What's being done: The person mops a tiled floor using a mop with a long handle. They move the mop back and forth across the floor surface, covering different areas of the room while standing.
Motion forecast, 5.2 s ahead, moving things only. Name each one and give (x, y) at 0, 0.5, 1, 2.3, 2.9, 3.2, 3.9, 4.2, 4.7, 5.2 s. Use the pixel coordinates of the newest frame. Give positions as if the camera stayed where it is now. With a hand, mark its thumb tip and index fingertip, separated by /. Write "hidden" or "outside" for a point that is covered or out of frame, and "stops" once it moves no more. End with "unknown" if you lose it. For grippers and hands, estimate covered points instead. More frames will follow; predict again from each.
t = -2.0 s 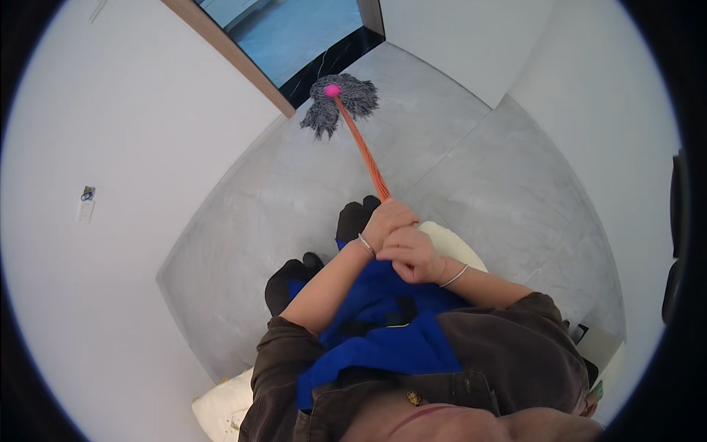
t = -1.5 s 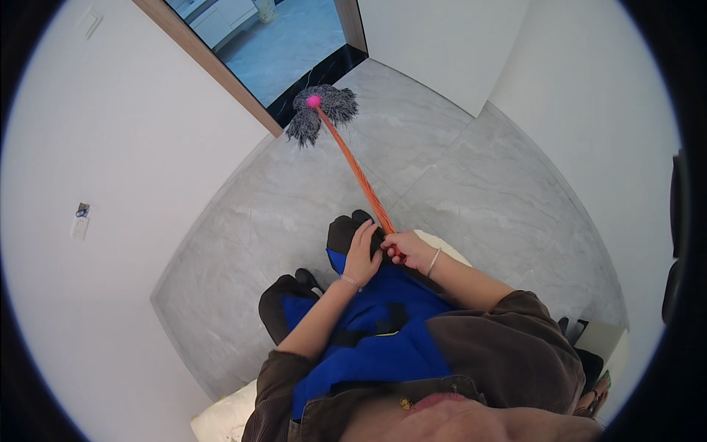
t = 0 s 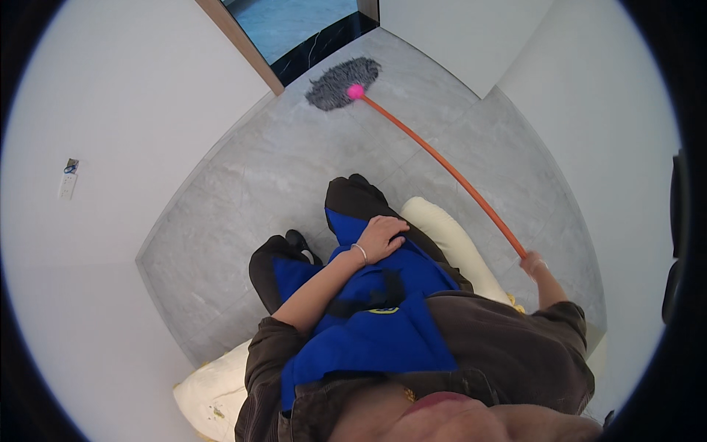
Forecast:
gray string mop with orange handle: (434, 154) (465, 211) (454, 188) (348, 98) (405, 166) (398, 171) (320, 86) (327, 96) (381, 132) (429, 177)
left hand: (399, 238)/(404, 224) (398, 243)/(405, 229) (399, 243)/(405, 229) (386, 243)/(390, 230) (391, 246)/(395, 235) (395, 249)/(399, 238) (391, 248)/(394, 235) (388, 246)/(391, 233) (385, 246)/(388, 235) (373, 248)/(376, 235)
right hand: (522, 264)/(523, 262) (537, 334)/(539, 333) (532, 309)/(535, 308) (390, 175)/(391, 175) (487, 273)/(488, 264) (472, 278)/(474, 274) (349, 136)/(355, 139) (365, 163)/(371, 162) (449, 219)/(450, 214) (503, 285)/(503, 278)

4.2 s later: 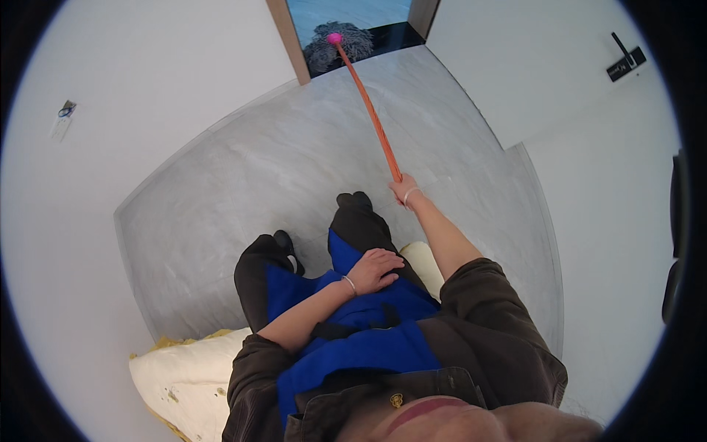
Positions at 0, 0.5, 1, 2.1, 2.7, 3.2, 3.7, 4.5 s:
gray string mop with orange handle: (369, 104) (414, 158) (446, 214) (406, 178) (369, 143) (379, 123) (405, 107) (403, 113)
left hand: (395, 277)/(401, 265) (393, 277)/(399, 266) (379, 275)/(386, 263) (376, 268)/(382, 256) (373, 243)/(366, 236) (379, 220)/(367, 195) (397, 192)/(390, 167) (369, 186)/(368, 166)
right hand: (388, 184)/(394, 184) (455, 261)/(457, 256) (487, 333)/(488, 326) (407, 256)/(414, 259) (349, 184)/(347, 189) (352, 141)/(355, 150) (386, 118)/(388, 124) (384, 128)/(384, 135)

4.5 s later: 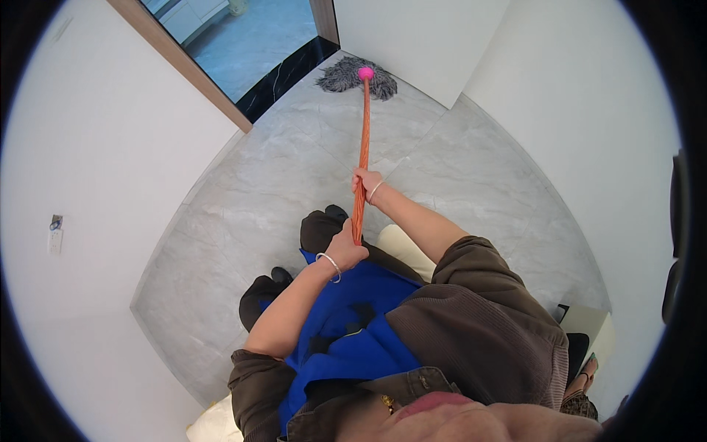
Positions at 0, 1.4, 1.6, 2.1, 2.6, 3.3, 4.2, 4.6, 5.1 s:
gray string mop with orange handle: (365, 149) (101, 73) (87, 82) (117, 110) (66, 123) (118, 71) (87, 149) (313, 142) (477, 311)
left hand: (364, 250)/(354, 227) (55, 119)/(69, 113) (33, 128)/(52, 101) (41, 135)/(41, 141) unknown
right hand: (352, 167)/(355, 176) (129, 79)/(126, 84) (125, 84)/(122, 89) (192, 92)/(195, 93) (129, 115)/(130, 116) (159, 100)/(161, 104) (370, 243)/(364, 251) (484, 335)/(447, 370) unknown

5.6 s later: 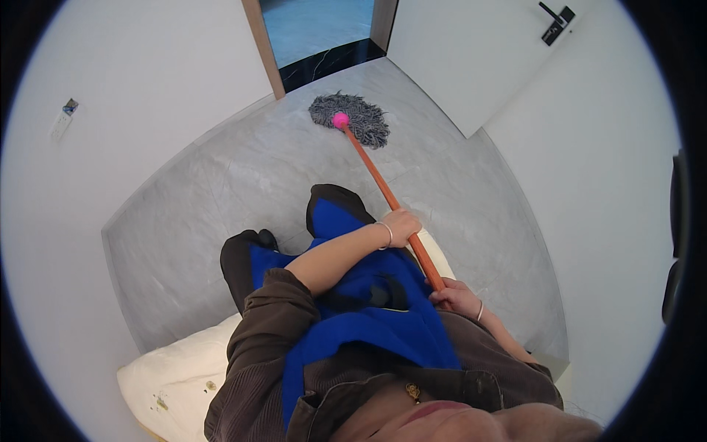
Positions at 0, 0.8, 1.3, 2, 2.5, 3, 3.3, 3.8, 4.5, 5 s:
gray string mop with orange handle: (384, 188) (383, 188) (389, 188) (453, 249) (443, 257) (429, 228) (430, 225) (419, 259) (435, 277) (452, 309)
left hand: (412, 240)/(414, 235) (386, 274)/(387, 269) (394, 286)/(395, 283) (399, 282)/(401, 279) (398, 280)/(400, 276) (391, 280)/(394, 277) (405, 301)/(409, 298) (415, 346)/(418, 344) (404, 327)/(407, 326) (403, 328)/(405, 326)
right hand: (433, 292)/(427, 282) (396, 247)/(398, 248) (397, 234)/(399, 235) (503, 340)/(506, 338) (492, 351)/(495, 351) (470, 324)/(471, 327) (455, 300)/(458, 303) (416, 279)/(419, 284) (454, 333)/(453, 329) (472, 388)/(473, 388)

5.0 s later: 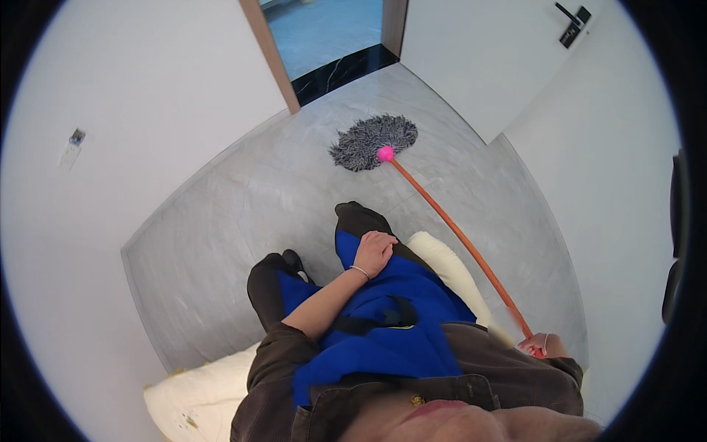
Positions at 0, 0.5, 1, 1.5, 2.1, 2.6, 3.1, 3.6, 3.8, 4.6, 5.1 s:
gray string mop with orange handle: (463, 239) (445, 222) (381, 143) (381, 119) (425, 243) (457, 208) (452, 178) (406, 101) (392, 107) (479, 166) (490, 133)
left hand: (391, 248)/(394, 245) (386, 252)/(391, 246) (379, 253)/(386, 246) (355, 282)/(362, 277) (359, 282)/(364, 278) (395, 215)/(400, 213) (423, 213)/(427, 211) (435, 203)/(439, 199) (432, 209)/(435, 205) (428, 224)/(431, 221) (487, 179)/(495, 144)
right hand: (519, 349)/(519, 349) (494, 334)/(502, 335) (388, 207)/(400, 217) (384, 150)/(388, 155) (446, 335)/(449, 329) (553, 333)/(552, 324) (511, 258)/(510, 256) (429, 147)/(433, 149) (412, 153)/(417, 155) (569, 235)/(567, 225) (588, 180)/(596, 174)

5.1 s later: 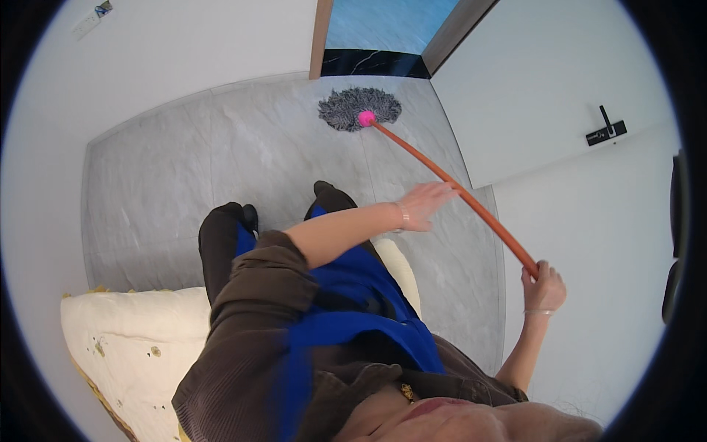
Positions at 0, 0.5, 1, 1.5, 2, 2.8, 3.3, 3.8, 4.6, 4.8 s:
gray string mop with orange handle: (451, 182) (438, 175) (395, 159) (291, 134) (183, 175) (231, 200) (258, 222) (230, 210) (233, 198) (214, 199)
left hand: (428, 223)/(451, 194) (467, 222)/(467, 214) (440, 203)/(441, 198) (346, 152)/(344, 147) (221, 175)/(221, 173) (269, 203)/(272, 202) (341, 271)/(346, 264) (342, 288)/(347, 281) (313, 214)/(313, 203) (290, 209)/(279, 198)
right hand: (529, 272)/(539, 270) (520, 270)/(529, 270) (499, 248)/(507, 248) (408, 178)/(416, 173) (263, 199)/(258, 191) (341, 251)/(332, 234) (346, 246)/(334, 212) (167, 332)/(183, 330) (233, 423)/(160, 195) (284, 375)/(304, 295)

